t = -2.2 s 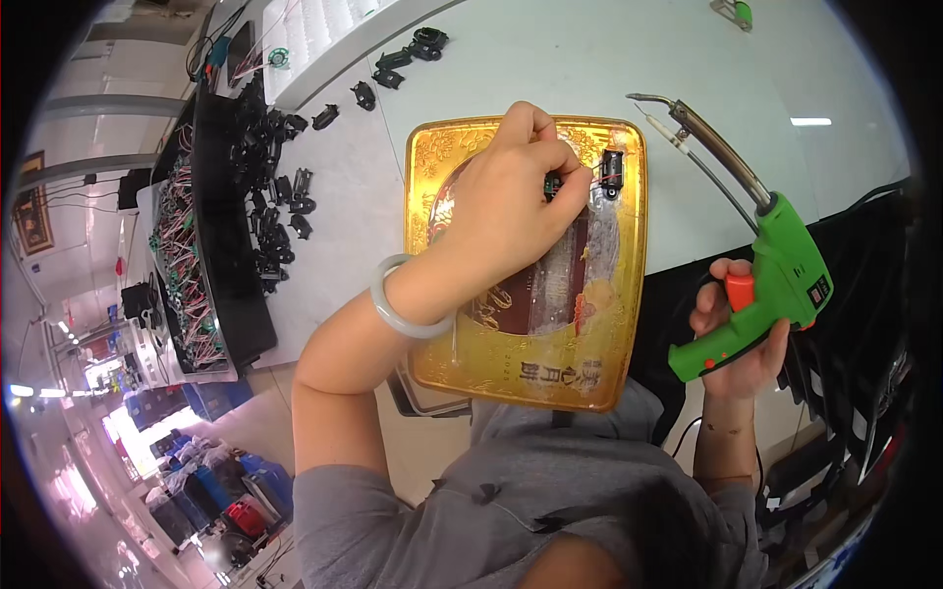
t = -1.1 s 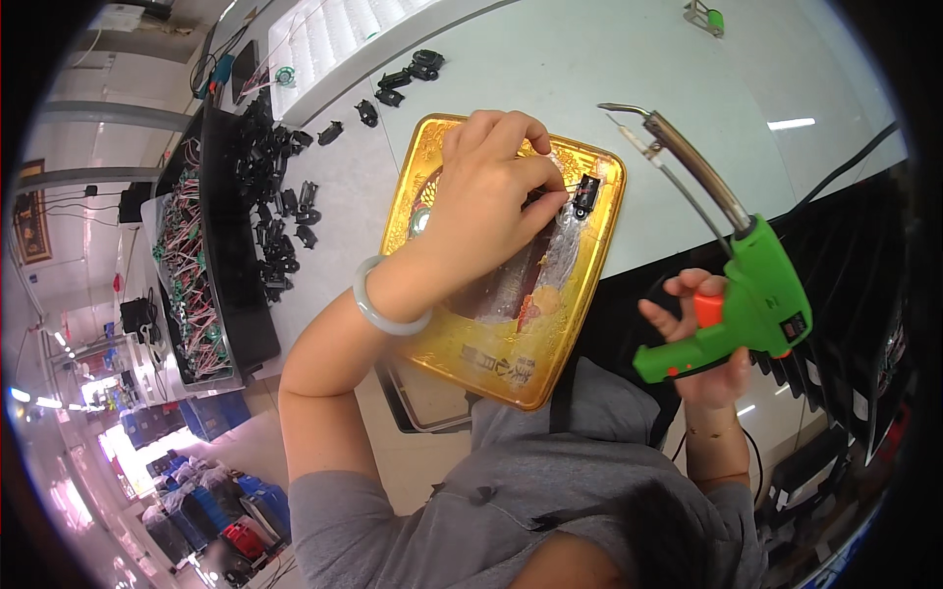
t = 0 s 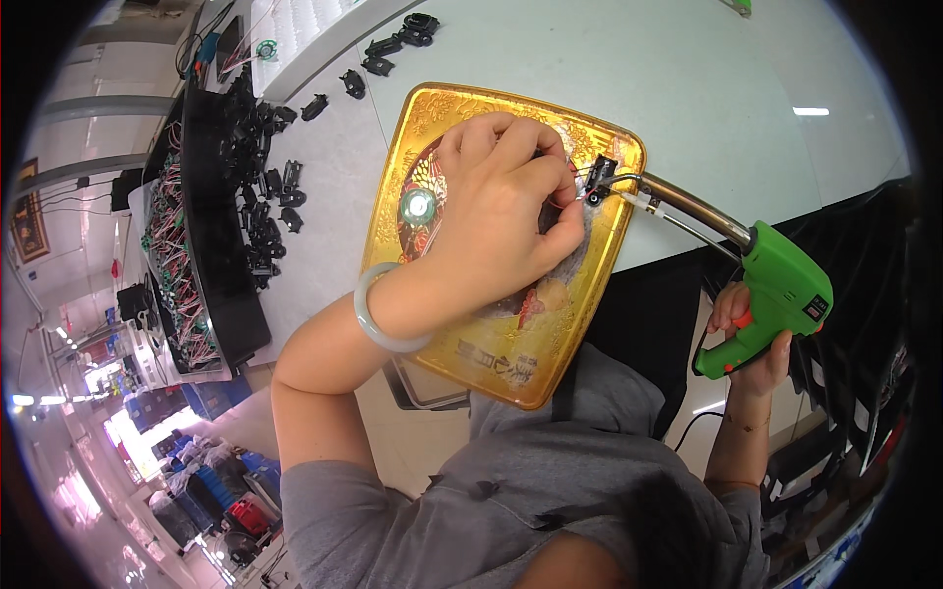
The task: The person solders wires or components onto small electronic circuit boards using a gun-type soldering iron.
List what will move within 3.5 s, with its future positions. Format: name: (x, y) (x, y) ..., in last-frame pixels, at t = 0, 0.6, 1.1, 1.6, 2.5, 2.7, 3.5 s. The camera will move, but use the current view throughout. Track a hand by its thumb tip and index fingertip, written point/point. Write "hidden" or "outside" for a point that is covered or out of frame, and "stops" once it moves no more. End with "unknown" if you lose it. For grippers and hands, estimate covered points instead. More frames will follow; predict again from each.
green soldering gun: (782, 280) (778, 279) (777, 287) (804, 256) (742, 155) (745, 158) (744, 148)
green circuit board with wires: hidden hidden hidden hidden hidden (516, 160) (271, 214)
black plastic holder: hidden hidden hidden hidden hidden (542, 160) (408, 230)
left hand: (563, 207)/(555, 203) (566, 207)/(554, 205) (565, 207)/(553, 205) (566, 204)/(553, 204) (568, 193)/(559, 170) (506, 154)/(474, 135) (255, 228)/(248, 193)
right hand: (794, 335)/(734, 314) (787, 335)/(732, 317) (778, 344)/(729, 327) (819, 328)/(749, 251) (760, 203)/(682, 151) (756, 205)/(684, 154) (759, 202)/(698, 148)

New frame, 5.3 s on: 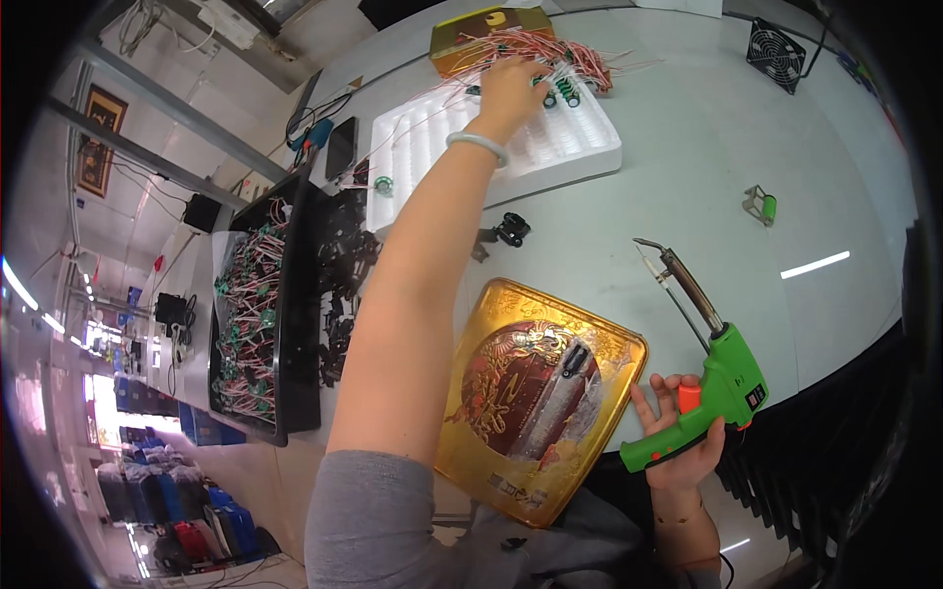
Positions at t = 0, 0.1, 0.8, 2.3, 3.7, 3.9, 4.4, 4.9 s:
green soldering gun: (731, 375) (735, 377) (729, 380) (695, 458) (691, 435) (705, 435) (705, 406) (717, 404)
gold tin lid: (533, 401) (533, 401) (533, 401) (533, 401) (533, 401) (533, 401) (533, 401) (540, 427)
green circuit board with wires: hidden hidden outside (511, 549) (537, 490) (534, 437) (524, 325) (520, 340)
left hand: (543, 88)/(542, 79) (579, 85)/(576, 71) outside (526, 560)/(496, 551) (567, 501)/(562, 491) (528, 445)/(519, 445) (526, 314)/(521, 320) (541, 360)/(536, 358)
right hand: (728, 419)/(687, 380) (730, 424)/(688, 383) (722, 424)/(684, 383) (607, 517)/(632, 454) (587, 491)/(608, 448) (615, 484)/(636, 428) (666, 453)/(654, 398) (683, 462)/(664, 405)

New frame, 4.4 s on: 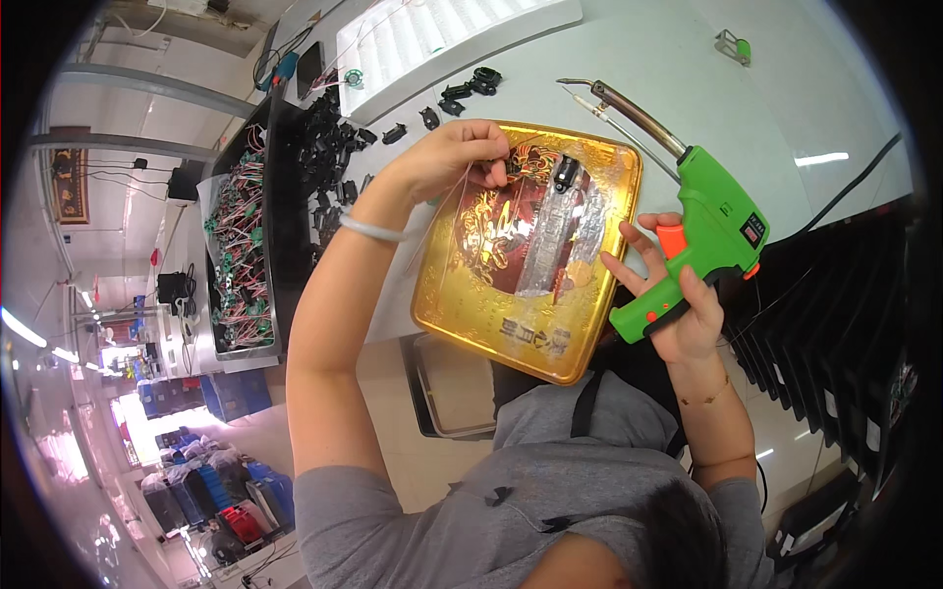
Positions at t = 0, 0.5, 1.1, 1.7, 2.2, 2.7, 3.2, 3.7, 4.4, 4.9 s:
green soldering gun: (719, 214) (732, 214) (765, 264) (764, 265) (753, 265) (744, 261) (741, 262) (751, 266) (743, 264) (741, 263)
gold tin lid: (529, 250) (546, 274) stops
green circuit board with wires: (508, 162) (506, 171) (523, 193) (526, 202) stops
left hand: (509, 149)/(505, 158) (531, 187)/(527, 189) (546, 206)/(538, 203) (552, 210)/(546, 211) stops
right hand: (690, 269)/(661, 216) (711, 281)/(675, 227) (727, 332)/(708, 264) (728, 330)/(710, 270) (745, 324)/(708, 289) (744, 315)/(707, 290) (736, 312)/(704, 294) (743, 323)/(705, 289) (738, 319)/(708, 289) (735, 312)/(706, 297)

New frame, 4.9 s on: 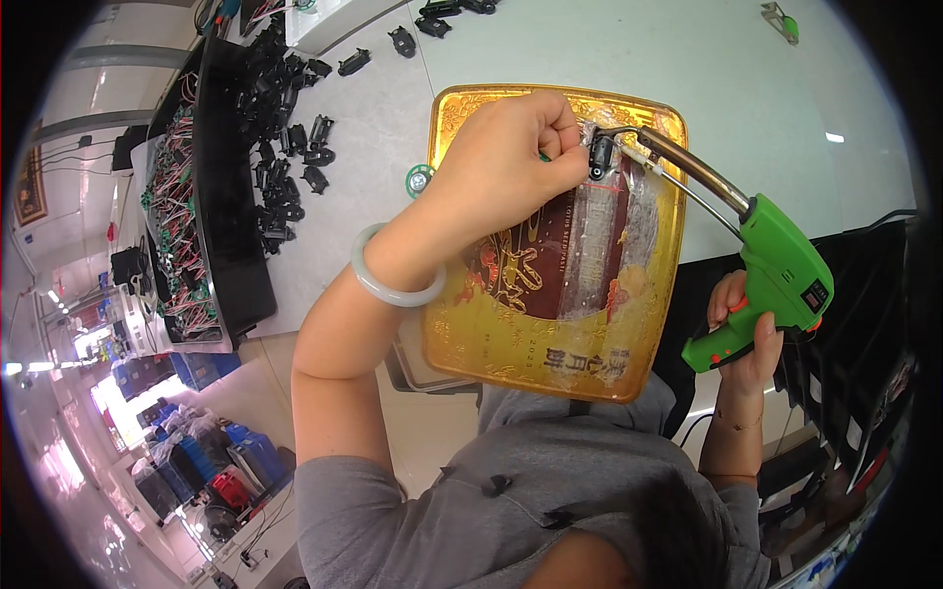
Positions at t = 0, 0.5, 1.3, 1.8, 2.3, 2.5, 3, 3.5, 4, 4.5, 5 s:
green soldering gun: (784, 262) (807, 263) (788, 230) (786, 253) (797, 315) (796, 309) (783, 284) (777, 278) (773, 285) (774, 296) (768, 171)
gold tin lid: (556, 240) (556, 240) (556, 240) (542, 247) (537, 255) stops
green circuit board with wires: (545, 156) (545, 155) (547, 156) (532, 161) (512, 147) (520, 145) hidden hidden hidden hidden hidden
left hand: (573, 157)/(559, 159) (575, 156)/(558, 157) (576, 158)/(564, 157) (574, 186)/(570, 160) (546, 199)/(550, 188) (547, 206)/(558, 200) (556, 203)/(563, 186) (559, 202)/(552, 202) (560, 202)/(554, 199) (555, 203)/(562, 187) (556, 203)/(549, 201)
right hand: (774, 318)/(738, 288) (806, 327)/(750, 265) (793, 294)/(731, 226) (784, 324)/(717, 246) (773, 378)/(737, 281) (781, 378)/(740, 294) (790, 346)/(731, 313) (781, 340)/(729, 291) (774, 341)/(727, 319) (773, 353)/(722, 316) (778, 224)/(710, 170)

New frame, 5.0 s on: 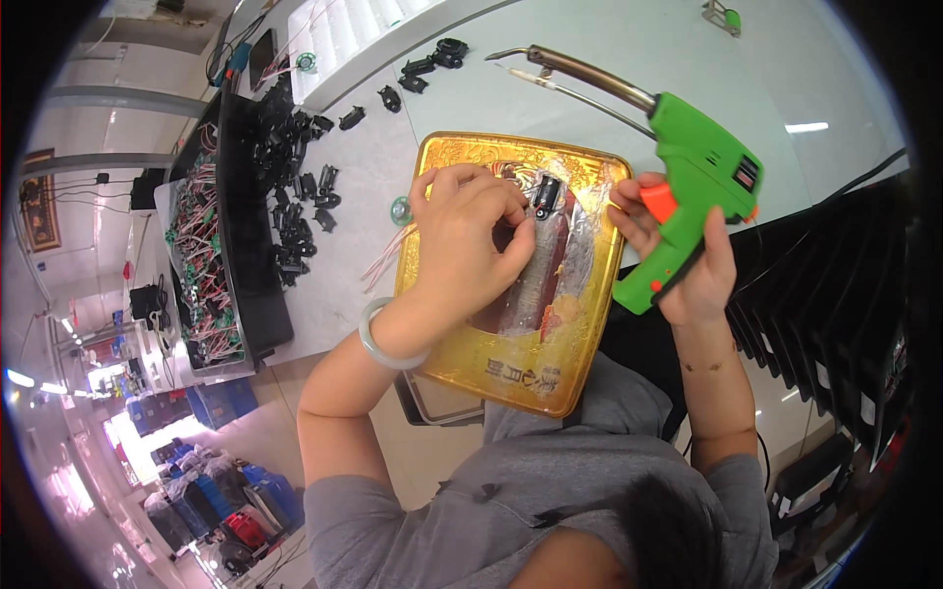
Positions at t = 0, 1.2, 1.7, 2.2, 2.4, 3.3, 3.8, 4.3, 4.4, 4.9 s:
green soldering gun: (704, 162) (701, 143) (705, 137) (703, 137) (712, 141) (727, 151) (729, 153) (724, 150) (724, 149) (726, 157)
black plastic holder: (547, 196) (460, 166) hidden hidden hidden hidden hidden hidden hidden hidden
green circuit board with wires: hidden (401, 167) (128, 237) hidden hidden hidden hidden hidden hidden hidden
green circuit board with wires: hidden hidden hidden hidden hidden outside hidden (227, 248) (288, 250) (390, 159)
left hand: (520, 226)/(512, 225) (408, 168)/(416, 158) (122, 244)/(125, 241) (197, 142)/(188, 137) (341, 15)/(343, 12) outside outside (302, 232)/(282, 203) (337, 249)/(340, 203) (434, 152)/(433, 149)
right hand: (723, 209)/(651, 174) (727, 188)/(663, 159) (731, 178)/(667, 152) (723, 186)/(659, 164) (723, 194)/(660, 170) (720, 219)/(660, 175) (720, 211)/(661, 172) (724, 197)/(670, 156) (723, 194)/(669, 154) (718, 200)/(666, 159)

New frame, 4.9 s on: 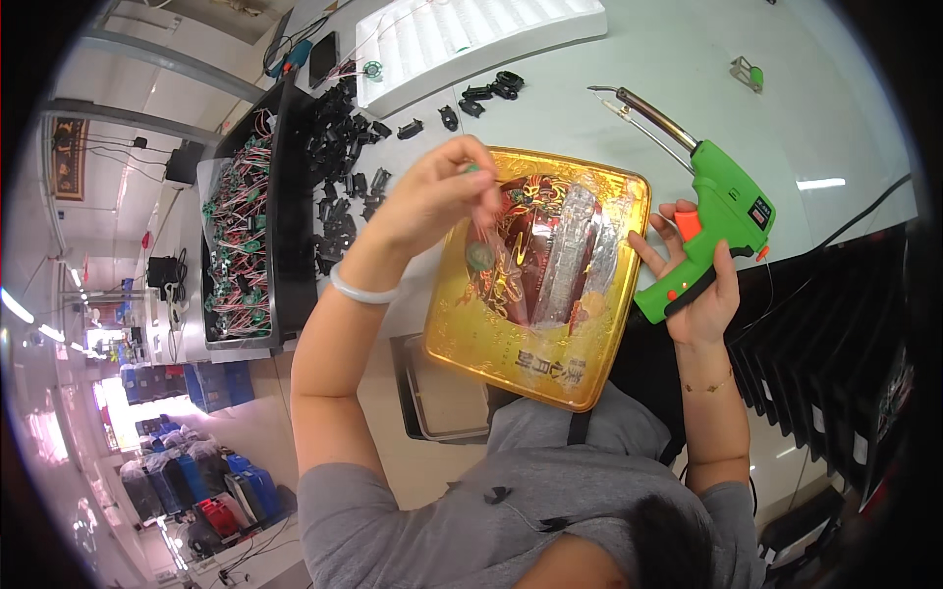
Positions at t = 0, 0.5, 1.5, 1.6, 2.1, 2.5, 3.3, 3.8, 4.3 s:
green soldering gun: (729, 203) (826, 162) (737, 99) (737, 100) (732, 130) stops
gold tin lid: (539, 275) (539, 275) (555, 243) (559, 242) (549, 254) stops
green circuit board with wires: (471, 172) hidden hidden hidden hidden outside (384, 57) hidden hidden
black plastic holder: (410, 130) (410, 130) (410, 130) (410, 130) (410, 130) (410, 130) (417, 197) (450, 246) (466, 302)
black plastic holder: (449, 118) (449, 118) (449, 118) (449, 118) (449, 118) (449, 118) (449, 118) (460, 124) (511, 290)
left hand: (490, 175)/(488, 173) (393, 279)/(407, 268) (466, 277)/(448, 226) (466, 272)/(450, 221) (363, 102)/(369, 100) outside (427, 206)/(424, 193) (459, 260)/(455, 238) (480, 316)/(467, 295)
right hand: (724, 242)/(682, 204) (781, 215)/(781, 175) (759, 147)/(765, 110) (757, 148)/(762, 110) (744, 229)/(773, 175) (703, 277)/(719, 222) (532, 146)/(505, 133) (476, 120)/(465, 120) (540, 291)/(520, 274)

